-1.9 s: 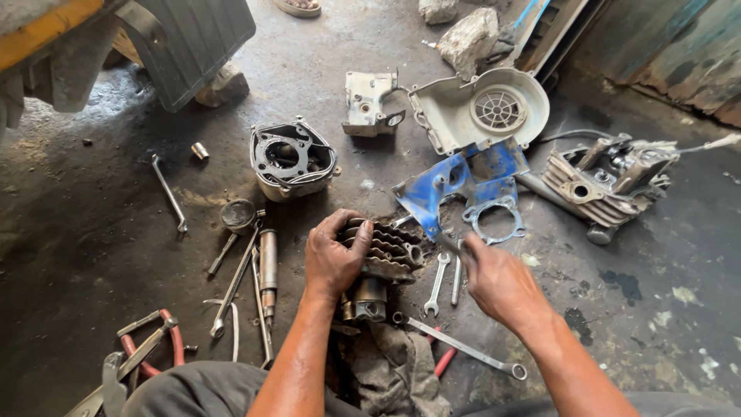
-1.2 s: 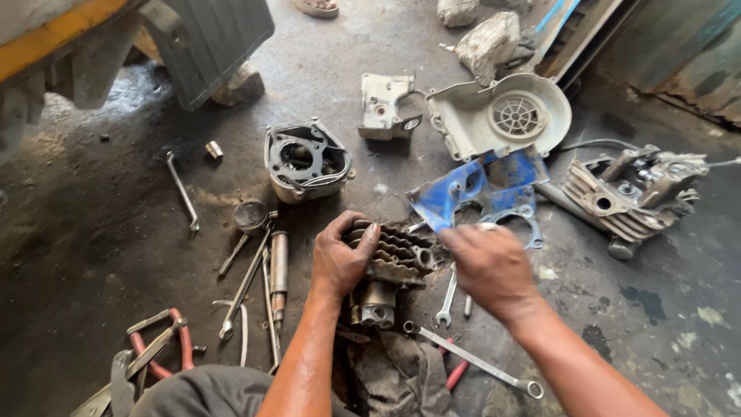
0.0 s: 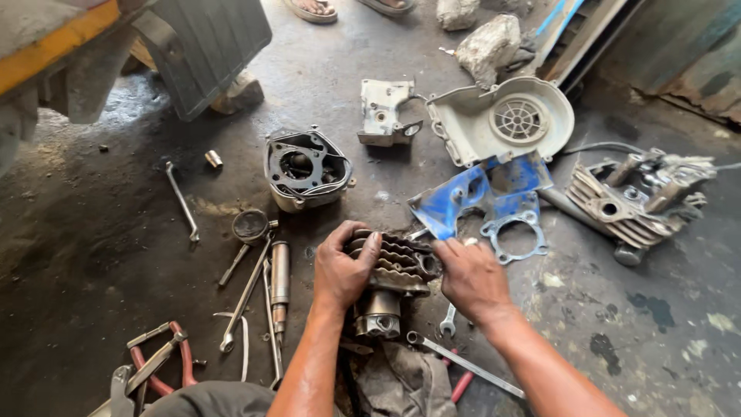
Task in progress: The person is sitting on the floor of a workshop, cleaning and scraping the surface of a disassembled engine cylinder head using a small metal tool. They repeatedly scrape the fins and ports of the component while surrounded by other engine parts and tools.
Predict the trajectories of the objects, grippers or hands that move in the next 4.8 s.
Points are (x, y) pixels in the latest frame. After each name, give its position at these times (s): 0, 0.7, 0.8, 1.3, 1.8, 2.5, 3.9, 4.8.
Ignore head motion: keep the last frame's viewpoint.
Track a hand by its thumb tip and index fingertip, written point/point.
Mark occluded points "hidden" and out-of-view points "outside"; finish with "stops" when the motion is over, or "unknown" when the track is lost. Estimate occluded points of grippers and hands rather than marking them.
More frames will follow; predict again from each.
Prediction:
flat metal scraper blade: (431, 247) (437, 244) (438, 244) (436, 243) (437, 238) (443, 245) (435, 267) (459, 283)
right hand: (450, 260)/(440, 249) (445, 250)/(445, 241) (450, 252)/(447, 238) (454, 255)/(448, 243) (466, 246)/(448, 238) (449, 249)/(440, 233) (440, 284)/(437, 264) (461, 287)/(451, 276)

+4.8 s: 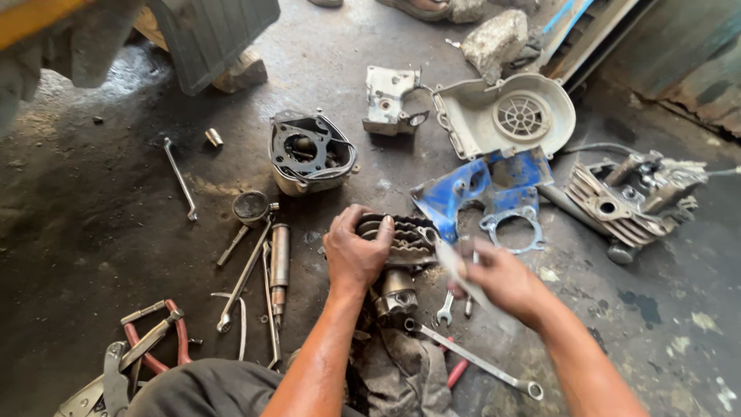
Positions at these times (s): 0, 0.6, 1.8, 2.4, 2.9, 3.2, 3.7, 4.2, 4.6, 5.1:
flat metal scraper blade: (461, 272) hidden (444, 284) stops
green-handled screwdriver: hidden (457, 247) (444, 205) (452, 203) (446, 207) (446, 201) (436, 202) (444, 201) (449, 204) (454, 256)
right hand: (461, 277)/(451, 266) (444, 254)/(447, 256) (427, 203)/(439, 194) (435, 194)/(448, 190) (430, 202)/(441, 198) (434, 199)/(448, 191) (419, 202)/(433, 190) (428, 198)/(441, 190) (435, 202)/(448, 191) (467, 231)/(470, 222)

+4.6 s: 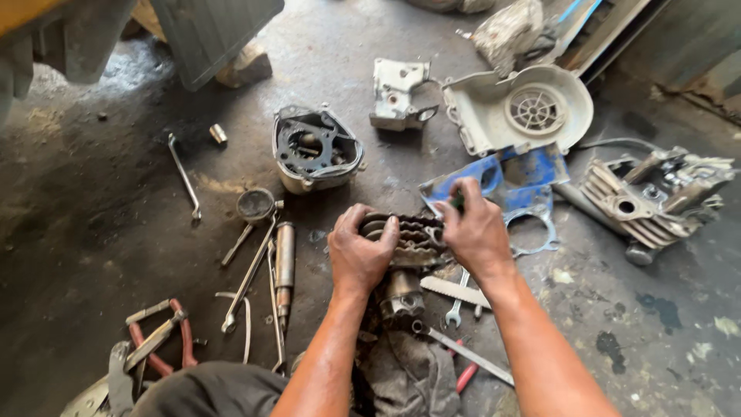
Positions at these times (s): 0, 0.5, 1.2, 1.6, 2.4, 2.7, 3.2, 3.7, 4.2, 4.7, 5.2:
finned engine cylinder with piston: (405, 247) (405, 244) (401, 242) (399, 252) (393, 260) stops
flat metal scraper blade: (456, 292) (456, 292) (493, 234) (473, 253) (468, 260) (465, 257) (451, 261) (446, 264) (442, 265) (448, 271) (432, 292)
green-handled screwdriver: (455, 203) (461, 258) (469, 344) stops
left hand: (393, 216)/(377, 220) (390, 216)/(376, 219) (387, 215)/(374, 219) (389, 227)/(373, 225) (401, 230)/(388, 229) (401, 228)/(386, 228) stops
right hand: (440, 198)/(454, 187) (474, 228)/(477, 219) (482, 243)/(478, 220) (456, 248)/(453, 236) (447, 257)/(451, 244) (456, 254)/(462, 233) (444, 265)/(451, 239) (442, 261)/(444, 234) (437, 263)/(440, 236) (441, 270)/(446, 241) (415, 271)/(438, 237)

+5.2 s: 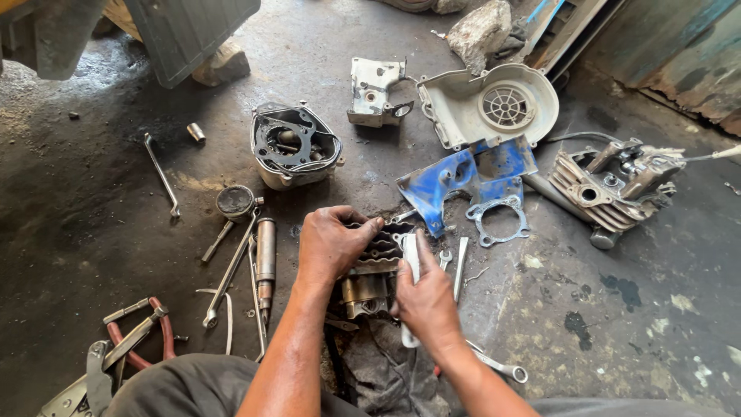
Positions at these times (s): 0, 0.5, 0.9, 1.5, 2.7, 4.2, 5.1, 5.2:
flat metal scraper blade: (410, 278) (436, 269) (429, 265) (440, 267) (406, 271) (436, 252) (423, 233) (433, 229)
left hand: (379, 222)/(367, 224) (378, 224)/(367, 225) (378, 225)/(367, 227) (379, 224)/(365, 224) (382, 223)/(368, 224) (394, 233)/(383, 230) (361, 200)/(362, 217) (358, 198)/(360, 215)
right hand: (398, 265)/(420, 232) (428, 275)/(422, 256) (416, 273)/(417, 259) (426, 275)/(428, 262) (417, 272)/(416, 258) (422, 260)/(414, 249) (415, 241)/(412, 252) (416, 244)/(409, 249)

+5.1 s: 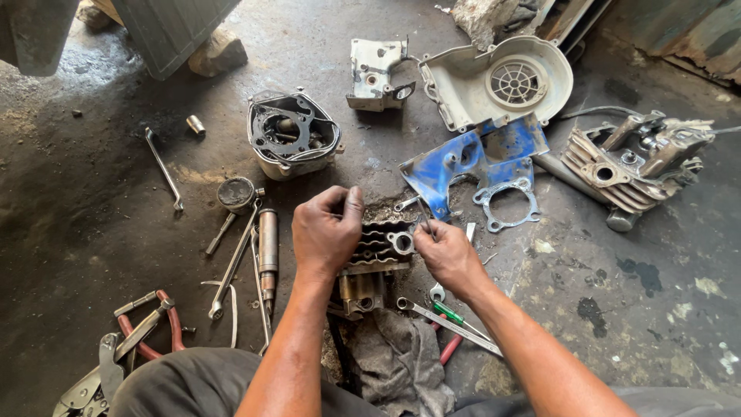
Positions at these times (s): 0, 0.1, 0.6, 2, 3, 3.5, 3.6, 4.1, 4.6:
finned engine cylinder with piston: (372, 255) (370, 256) (371, 256) (375, 260) (386, 259) (394, 263) (396, 259) (397, 254) (392, 259)
flat metal scraper blade: (425, 222) (434, 218) (426, 233) (399, 215) (424, 220) (430, 220) (431, 220) (434, 220) (414, 217)
left hand: (356, 191)/(359, 208) (352, 189)/(357, 206) (358, 191)/(355, 208) (357, 199)/(349, 211) (370, 204)/(360, 219) (376, 205)/(363, 218) stops
right hand: (417, 231)/(414, 242) (417, 233)/(410, 239) (409, 236)/(411, 242) (412, 232)/(417, 227) (409, 234)/(428, 230) (421, 233)/(429, 248) (427, 226)/(431, 244) (428, 241)/(428, 242) (414, 235)/(427, 240)

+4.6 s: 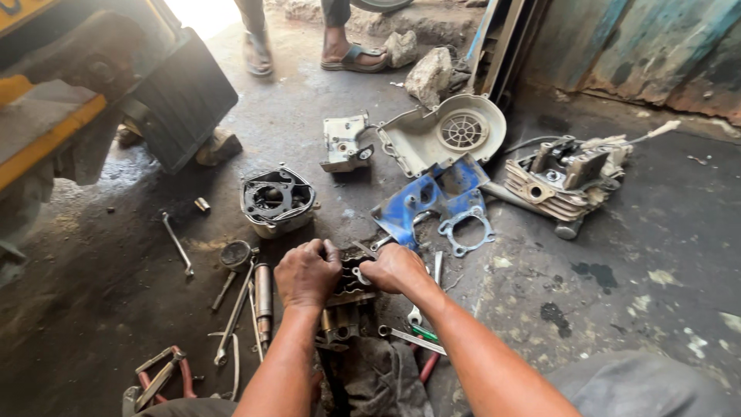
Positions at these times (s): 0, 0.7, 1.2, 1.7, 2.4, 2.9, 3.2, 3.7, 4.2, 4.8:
finned engine cylinder with piston: (347, 286) (349, 283) (354, 284) (352, 292) (346, 285) (345, 286) (347, 285) (344, 287) (345, 306) (344, 283)
flat metal scraper blade: (367, 250) (435, 267) (413, 266) (417, 290) (382, 262) (386, 272) (378, 255) (398, 254) (424, 266) (422, 272)
left hand: (327, 241)/(321, 256) (322, 241)/(319, 251) (328, 234)/(325, 248) (325, 254)/(324, 267) (317, 247)/(317, 264) (317, 246)/(317, 263) (317, 246)/(317, 267) (309, 244)/(316, 259) (348, 338)/(324, 259) (349, 296)/(311, 259)
right hand: (367, 265)/(383, 268) (438, 283)/(448, 274) (424, 281)/(409, 253) (434, 288)/(432, 283) (397, 269)/(385, 261) (390, 272)/(386, 271) (389, 262)/(376, 254) (399, 269)/(391, 255) (438, 281)/(429, 258) (414, 278)/(421, 271)

